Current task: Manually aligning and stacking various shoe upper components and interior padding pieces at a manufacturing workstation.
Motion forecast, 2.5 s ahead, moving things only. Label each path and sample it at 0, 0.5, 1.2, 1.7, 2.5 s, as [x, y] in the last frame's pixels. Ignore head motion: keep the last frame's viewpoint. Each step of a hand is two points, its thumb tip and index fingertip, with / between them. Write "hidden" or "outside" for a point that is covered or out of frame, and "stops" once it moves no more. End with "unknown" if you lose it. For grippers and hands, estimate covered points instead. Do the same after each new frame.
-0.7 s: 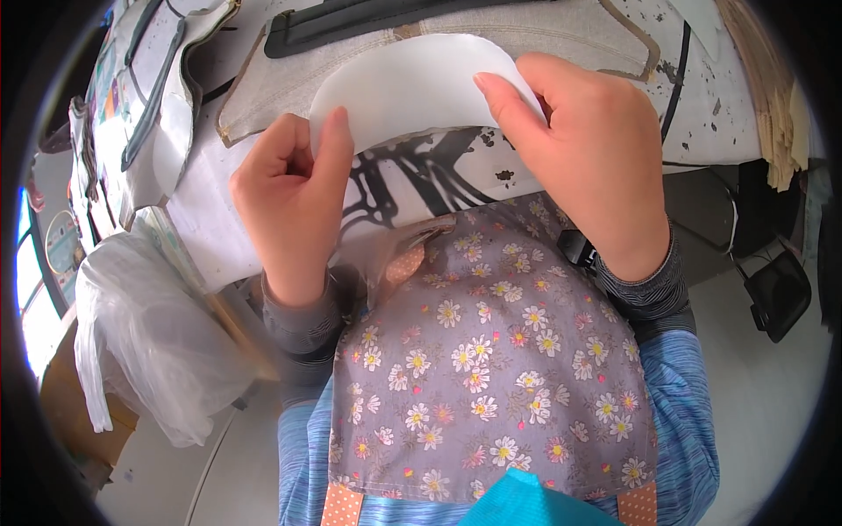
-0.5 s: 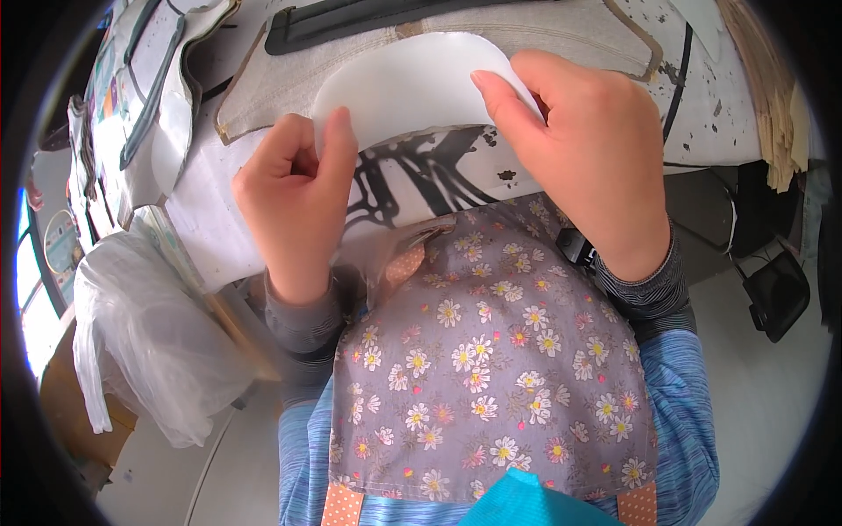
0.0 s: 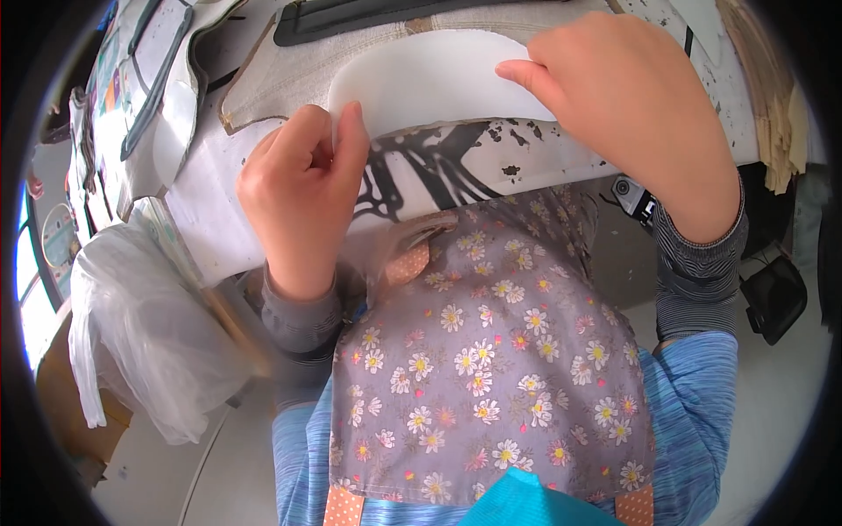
left hand: [350, 114]/[319, 163] [345, 118]/[313, 162] [468, 166]/[456, 92] [468, 161]/[453, 92] [321, 168]/[290, 130]
right hand: [513, 72]/[566, 73] [573, 76]/[619, 96] [567, 53]/[574, 63] [584, 44]/[590, 51] [615, 44]/[626, 65]

